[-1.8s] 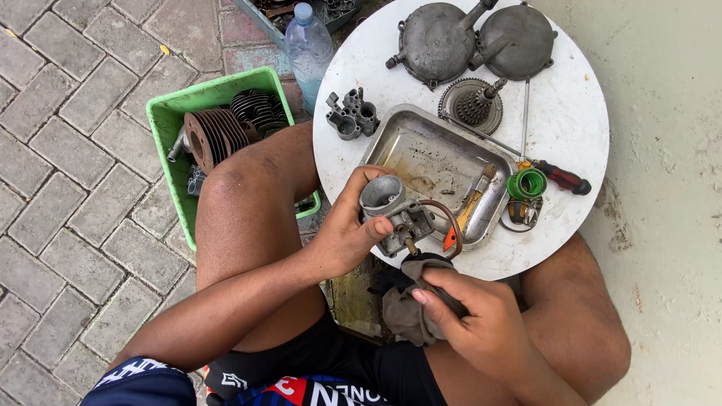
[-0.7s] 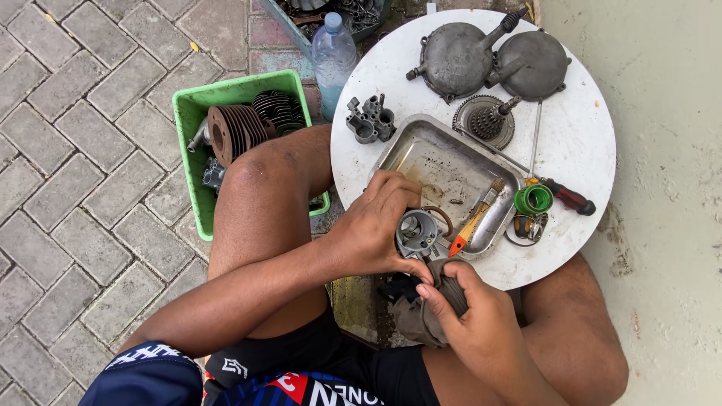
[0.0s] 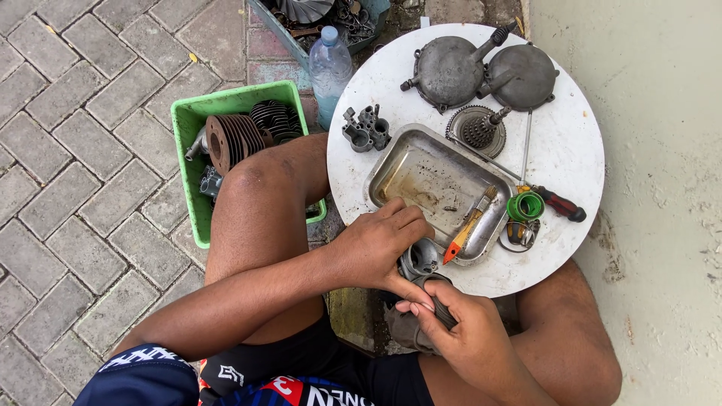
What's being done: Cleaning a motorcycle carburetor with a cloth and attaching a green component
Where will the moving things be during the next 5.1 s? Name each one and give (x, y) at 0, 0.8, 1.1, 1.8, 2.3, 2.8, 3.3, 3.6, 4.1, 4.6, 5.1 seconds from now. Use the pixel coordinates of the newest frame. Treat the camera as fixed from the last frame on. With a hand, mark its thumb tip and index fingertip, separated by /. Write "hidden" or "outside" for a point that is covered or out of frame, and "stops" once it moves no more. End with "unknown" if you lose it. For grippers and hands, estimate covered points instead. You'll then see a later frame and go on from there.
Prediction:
silver metal carburetor: (420, 264) (393, 323) (395, 329) (429, 281) (488, 272) (496, 284) (485, 281) (485, 294) (517, 288) (530, 297) (531, 295)
gray and black cloth: (424, 314) (447, 282) (442, 270) (401, 214) (405, 220) (462, 249) (458, 248) (454, 261) (414, 235) (420, 292) (418, 277)
left hand: (427, 309)/(426, 238) (427, 298)/(474, 251) (436, 312)/(431, 326) (420, 222)/(442, 239) (424, 232)/(397, 225) (460, 322)/(448, 283) (472, 293)/(456, 267) (477, 307)/(455, 282) (398, 236)/(426, 212) (417, 280)/(417, 273) (407, 262)/(428, 243)
right hand: (416, 307)/(425, 314) (438, 304)/(436, 273) (441, 277)/(446, 268) (393, 317)/(450, 266) (464, 297)/(503, 257) (466, 292)/(508, 258) (462, 278)/(486, 250) (452, 299)/(477, 258) (487, 315)/(537, 269) (504, 332)/(565, 302) (553, 316)/(571, 323)

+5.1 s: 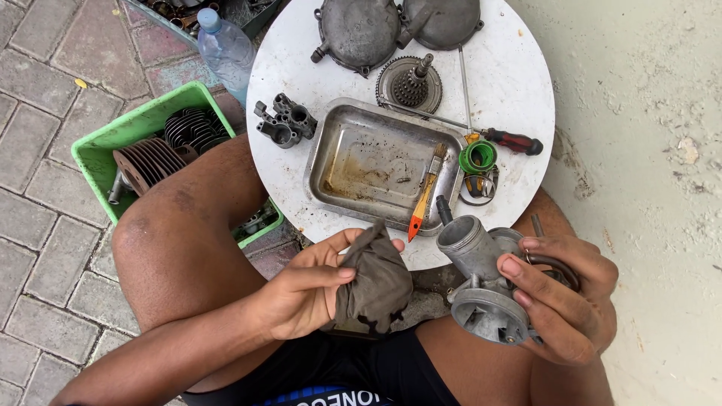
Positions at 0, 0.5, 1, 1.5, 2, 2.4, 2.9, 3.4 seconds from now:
silver metal carburetor: (487, 280) (451, 272) (427, 300) (430, 324) (560, 219) (522, 224) (485, 227) (465, 207)
gray and black cloth: (372, 284) (362, 247) (365, 252) (366, 278) (362, 249) (358, 307) (409, 242) (412, 263)
left hand: (354, 275)/(377, 242) (327, 226)/(343, 228) (390, 313)/(401, 244) (379, 333)/(370, 299) (342, 247)/(355, 229) (340, 309)/(337, 349) (453, 333)/(447, 254) (442, 313)/(436, 299)
right hand: (514, 299)/(533, 301) (457, 311)/(478, 272) (443, 351)/(441, 292) (456, 376)/(450, 317) (606, 239)/(561, 177) (564, 239)/(521, 181) (480, 234)/(480, 203) (472, 224)/(480, 192)

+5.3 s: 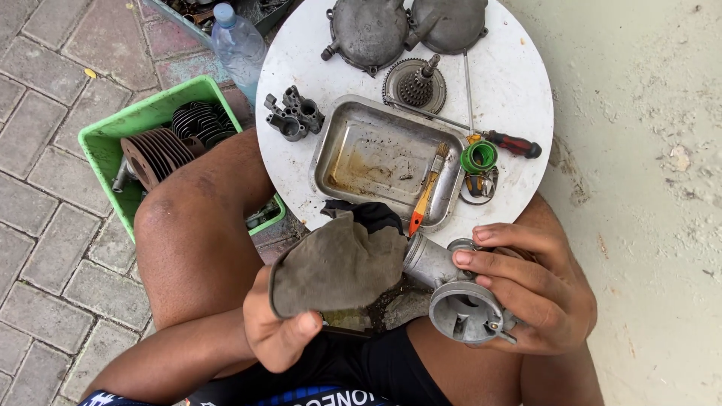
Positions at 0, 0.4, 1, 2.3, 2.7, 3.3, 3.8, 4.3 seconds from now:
silver metal carburetor: (460, 291) (424, 259) (465, 250) (343, 283) (352, 273) (346, 256) (378, 260) (386, 295)
gray and black cloth: (344, 259) (373, 277) (345, 257) (421, 283) (449, 276) (409, 297) (418, 273) (433, 241)
left hand: (316, 318)/(308, 321) (437, 359)/(390, 330) (333, 283)/(318, 293) (288, 309)/(364, 229) (312, 320)/(371, 226) (324, 309)/(378, 203) (386, 294)/(392, 213) (376, 314)/(407, 261)
right hand: (467, 328)/(487, 280) (421, 308)/(437, 260) (474, 275)/(470, 213) (426, 299)/(437, 311) (552, 279)/(492, 266) (434, 261)/(448, 291) (407, 236)/(398, 272) (437, 230)/(447, 272)

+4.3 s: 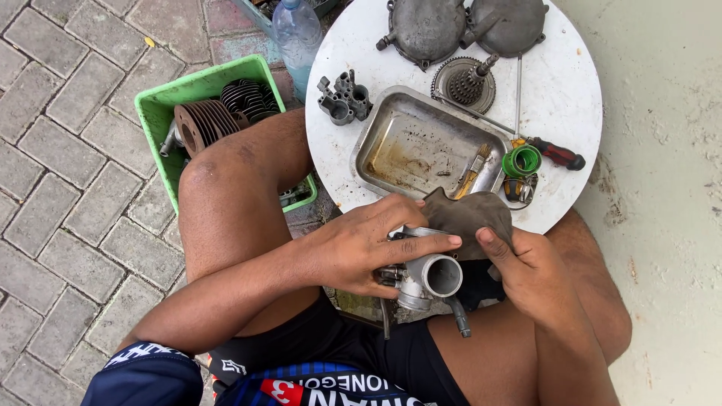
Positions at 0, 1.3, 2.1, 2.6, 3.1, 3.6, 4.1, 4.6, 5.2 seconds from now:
silver metal carburetor: (424, 274) (416, 270) (390, 185) (391, 198) (391, 191) (403, 196) (407, 194) (413, 198) (408, 188)
gray and black cloth: (472, 231) (518, 285) (521, 250) (532, 196) (543, 148) (552, 106) stops
green rubber coupler: (521, 161) (521, 161) (521, 161) (521, 161) (521, 161) (519, 154) (506, 194) (476, 209) (476, 197)
left hand: (409, 293)/(453, 242) (377, 289)/(428, 254) (285, 143)/(394, 150) (357, 187)/(397, 172) (354, 153)/(387, 152) (386, 191)/(396, 156) (390, 178)/(390, 144) (408, 192)/(392, 154) (405, 171)/(396, 158)
right hand: (478, 220)/(482, 263) (552, 232)/(535, 251) (560, 213)/(534, 214) unknown

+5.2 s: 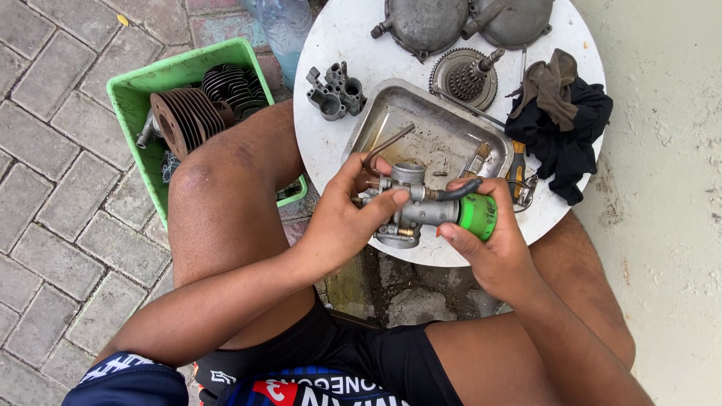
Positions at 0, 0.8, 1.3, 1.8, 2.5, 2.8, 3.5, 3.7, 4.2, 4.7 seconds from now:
silver metal carburetor: (406, 206) (408, 243) (394, 217) (402, 207) (398, 218) (398, 225) (378, 206) (392, 212) (401, 220) (405, 233)
green rubber coupler: (477, 217) (462, 243) (447, 204) (456, 206) (456, 226) (457, 230) (466, 219) (459, 220) (450, 223) (457, 255)
left hand: (403, 190)/(393, 172) (428, 271)/(404, 207) (407, 193)/(393, 163) (374, 179)/(390, 161) (373, 196)/(396, 186) (374, 198)/(395, 187) (338, 160)/(378, 162) (360, 173)/(393, 172) (389, 196)/(398, 177) (421, 236)/(408, 202)
right hand: (451, 228)/(465, 189) (451, 278)/(447, 216) (437, 225)/(442, 179) (442, 224)/(462, 178) (427, 248)/(462, 198) (429, 256)/(465, 209) (429, 227)/(462, 182) (420, 235)/(463, 185) (422, 250)/(438, 193) (428, 282)/(434, 229)

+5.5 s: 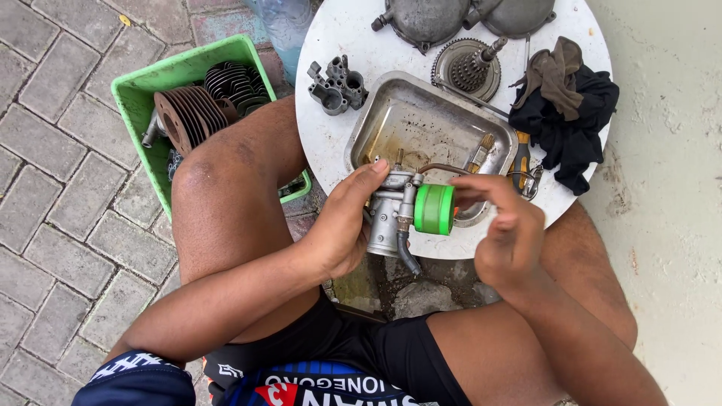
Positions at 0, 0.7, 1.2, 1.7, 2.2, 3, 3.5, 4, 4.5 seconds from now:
silver metal carburetor: (390, 209) (420, 195) (411, 216) (392, 199) (404, 221) (389, 203) (386, 198) stops
green rubber coupler: (434, 210) (465, 199) (453, 223) (434, 210) (448, 244) (431, 211) (429, 204) stops
left hand: (383, 163)/(397, 176) (419, 203)/(405, 154) (414, 221)/(400, 197) (394, 186)/(392, 185) (411, 228)/(408, 204) (406, 203)/(389, 187) (394, 181)/(381, 187) stops
right hand: (507, 212)/(454, 183) (481, 184)/(453, 191) (468, 207)/(437, 199) (449, 198)/(422, 202) (413, 259)/(447, 213) (582, 168)/(580, 155) (539, 193)/(544, 185) (541, 176)/(538, 167) (546, 171)/(538, 158)

